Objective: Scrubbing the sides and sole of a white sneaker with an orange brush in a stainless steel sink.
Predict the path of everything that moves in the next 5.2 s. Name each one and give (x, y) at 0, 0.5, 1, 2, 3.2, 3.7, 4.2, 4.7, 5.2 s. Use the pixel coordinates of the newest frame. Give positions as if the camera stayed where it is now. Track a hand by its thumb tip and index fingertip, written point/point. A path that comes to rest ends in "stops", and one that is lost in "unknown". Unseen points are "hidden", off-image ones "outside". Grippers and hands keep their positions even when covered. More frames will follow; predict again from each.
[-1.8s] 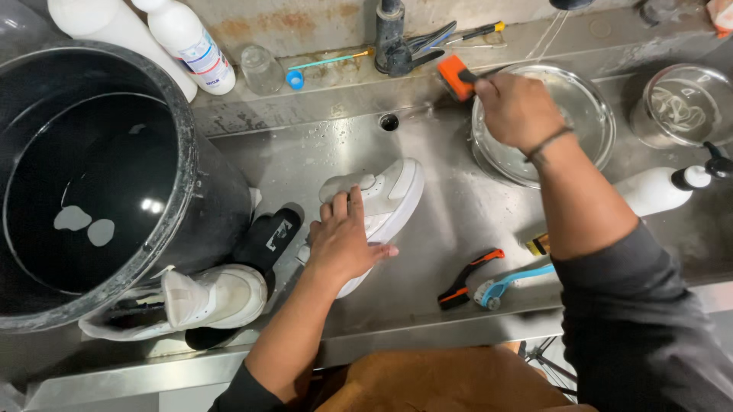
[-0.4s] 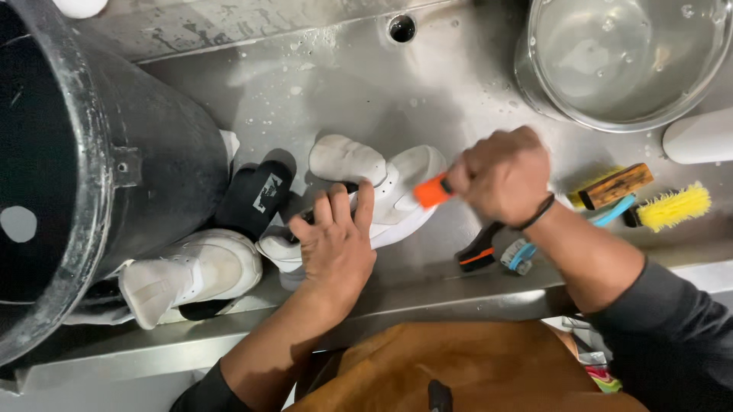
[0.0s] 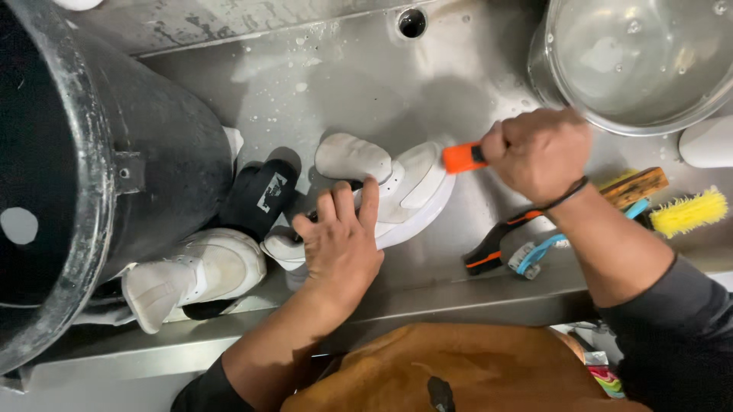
white sneaker: (376, 208) (371, 199) (367, 193) (363, 190) (393, 190) (407, 182) (412, 174) (413, 171) (416, 167)
orange-headed scrub brush: (472, 157) (461, 163) (447, 175) (448, 161) (474, 143) (444, 183) (467, 156) (459, 164) (456, 188)
left hand: (368, 249)/(365, 181) (368, 245)/(356, 173) (366, 240)/(351, 170) (363, 237)/(346, 165) (404, 227)/(373, 164) (421, 217)/(379, 158) (427, 213)/(384, 154) (427, 213)/(386, 151) (429, 213)/(389, 149)
right hand: (499, 124)/(522, 156) (476, 138)/(500, 163) (467, 142)/(488, 175) (471, 136)/(483, 170) (484, 163)/(483, 138) (455, 199)/(463, 195) (477, 179)/(476, 145) (474, 182)/(469, 153) (466, 205)/(463, 180)

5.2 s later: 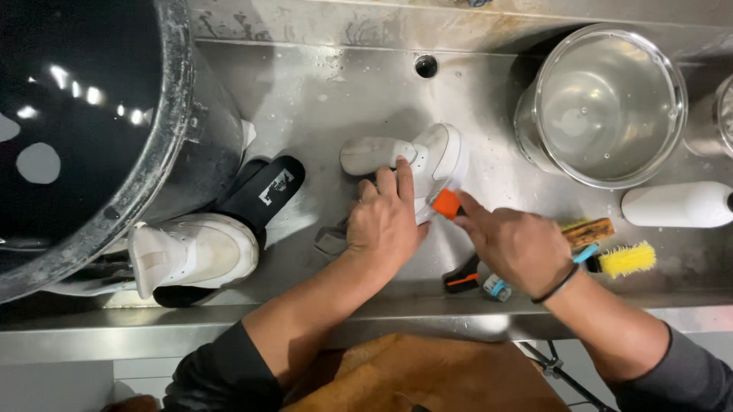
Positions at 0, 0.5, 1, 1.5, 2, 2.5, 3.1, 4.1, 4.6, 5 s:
white sneaker: (419, 183) (416, 181) (399, 184) (400, 184) (393, 199) (411, 211) stops
orange-headed scrub brush: (452, 206) (476, 146) (452, 177) (471, 134) (442, 181) (455, 186) (461, 188) (447, 218) (466, 181) (467, 166)
left hand: (422, 228)/(399, 162) (417, 213)/(397, 156) (413, 216)/(384, 154) (416, 213)/(385, 152) (399, 207)/(376, 159) (407, 208)/(398, 174) (410, 208)/(406, 174) (414, 208)/(408, 173) (410, 207)/(406, 171) (407, 207)/(405, 172)
right hand: (460, 222)/(458, 200) (482, 164)/(485, 140) (459, 191)/(457, 171) (474, 146)/(474, 130) (451, 202)/(455, 172) (461, 206)/(464, 193) (467, 208)/(471, 185) (455, 241)/(458, 225) (471, 199)/(486, 198) (474, 188)/(475, 160)

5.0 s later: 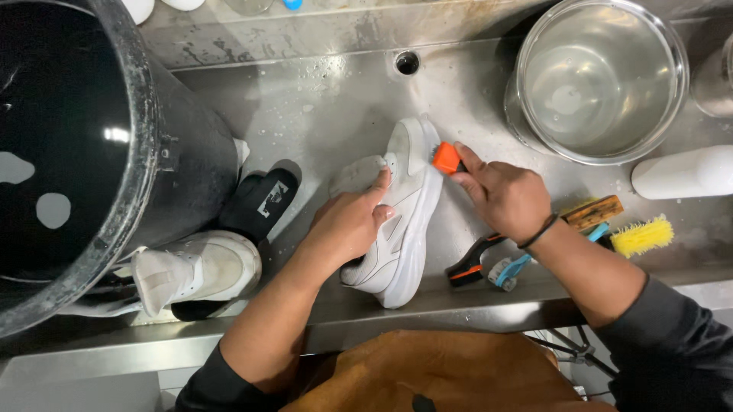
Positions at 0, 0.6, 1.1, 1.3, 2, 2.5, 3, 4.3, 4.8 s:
white sneaker: (401, 212) (396, 213) (382, 216) (389, 220) (392, 214) (408, 214) (404, 185) (429, 166) (431, 163)
orange-headed scrub brush: (451, 160) (433, 135) (416, 197) (428, 181) (412, 247) (441, 199) (427, 234) (452, 206) (427, 267)
left hand: (391, 209)/(389, 174) (383, 208)/(380, 176) (372, 206)/(369, 174) (374, 209)/(375, 178) (378, 212)/(377, 179) (403, 208)/(394, 162) (387, 179)/(390, 145) (421, 174)/(402, 157) (421, 175)/(397, 154)
right hand: (460, 182)/(459, 153) (442, 153)/(439, 127) (423, 216)/(438, 211) (428, 199)/(452, 195) (425, 262)/(417, 236) (450, 217)/(454, 198) (443, 254)/(428, 220) (460, 177)/(474, 193) (417, 256)/(440, 257)

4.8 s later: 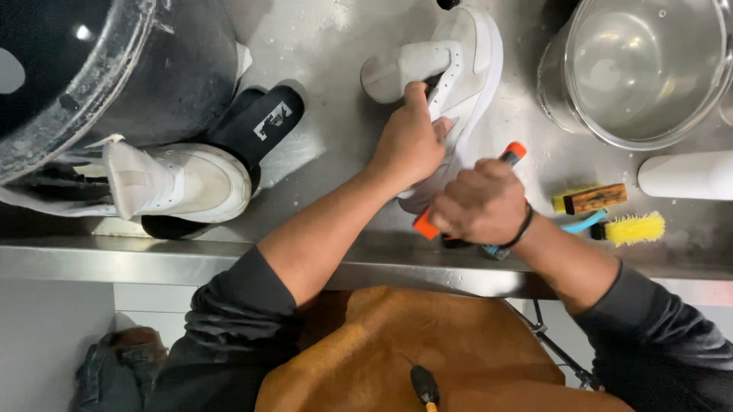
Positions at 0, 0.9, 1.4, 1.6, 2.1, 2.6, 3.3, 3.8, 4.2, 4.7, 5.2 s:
white sneaker: (458, 110) (459, 106) (455, 106) (451, 112) (435, 107) (421, 105) (420, 102) (422, 104) (423, 105) (438, 107) (439, 104)
orange-headed scrub brush: (435, 219) (451, 196) (448, 202) (483, 144) (445, 197) (446, 161) (424, 205) (464, 126) (439, 170) (467, 156) (431, 219)
left hand: (445, 122)/(422, 94) (443, 120)/(422, 92) (440, 116)/(419, 90) (437, 115)/(418, 89) (422, 111)/(406, 89) (412, 106)/(392, 84) (404, 107)/(386, 86) (412, 107)/(391, 84) (414, 108)/(397, 87) (423, 109)/(410, 89) (425, 114)/(408, 91)
right hand: (428, 205)/(450, 212) (448, 176)/(467, 180) (447, 175)/(468, 186) (505, 112)/(516, 130) (454, 176)/(468, 184) (456, 137)/(475, 148) (434, 183)/(440, 190) (488, 96)/(494, 111) (448, 145)/(465, 156) (483, 131)/(497, 145) (432, 201)/(452, 208)

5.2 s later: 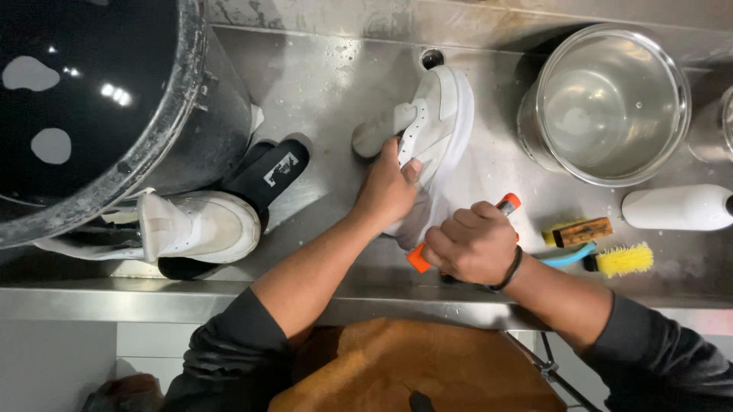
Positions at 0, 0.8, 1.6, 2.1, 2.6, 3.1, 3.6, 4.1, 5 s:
white sneaker: (428, 151) (437, 154) (423, 157) (420, 160) (397, 170) (409, 189) (403, 211) (410, 208) (399, 207)
orange-headed scrub brush: (426, 254) (456, 200) (437, 222) (442, 199) (593, 105) (456, 160) (435, 181) (440, 206) (461, 162)
left hand: (416, 160)/(401, 141) (423, 159)/(406, 142) (415, 160)/(401, 141) (410, 158)/(397, 140) (386, 161)/(365, 135) (428, 238)/(397, 144) (420, 268)/(397, 169) (401, 288)/(401, 177) (357, 277)/(385, 191)
right hand: (426, 238)/(445, 243) (469, 176)/(484, 189) (448, 200)/(461, 208) (454, 177)/(467, 188) (632, 87)/(634, 108) (473, 132)/(491, 151) (450, 162)/(465, 177) (453, 186)/(468, 200) (477, 144)/(483, 157)

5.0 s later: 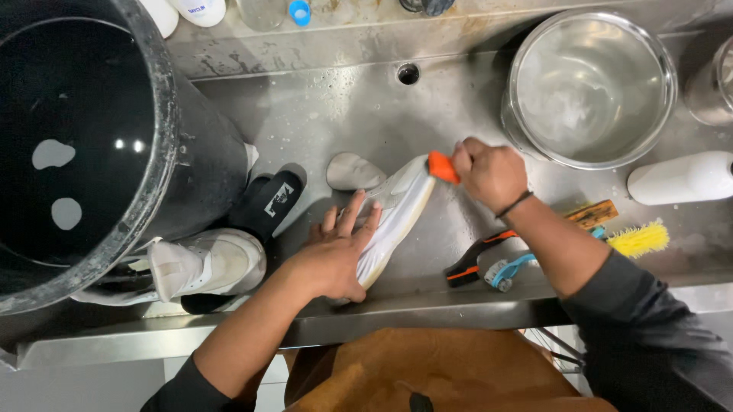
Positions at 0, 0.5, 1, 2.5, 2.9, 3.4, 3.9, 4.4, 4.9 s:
white sneaker: (387, 222) (377, 223) (390, 228) (436, 194) (444, 204) (428, 204) (426, 201) (417, 205) (416, 194)
orange-headed scrub brush: (448, 168) (513, 116) (540, 131) (506, 247) (543, 174) (505, 232) (494, 262) (562, 98) (534, 141)
left hand: (355, 295)/(374, 209) (444, 175)/(405, 138) (440, 193)/(437, 145) (493, 228)/(462, 165) (470, 249)/(459, 192) (458, 242)/(442, 193) (471, 247)/(444, 198) (434, 251)/(434, 205) (448, 238)/(429, 196)
right hand: (460, 149)/(469, 160) (539, 92)/(543, 118) (571, 102)/(579, 136) (524, 199)/(549, 222) (587, 121)/(596, 156) (526, 192)/(547, 212) (502, 206)/(531, 229) (603, 72)/(610, 92) (558, 108)/(569, 149)

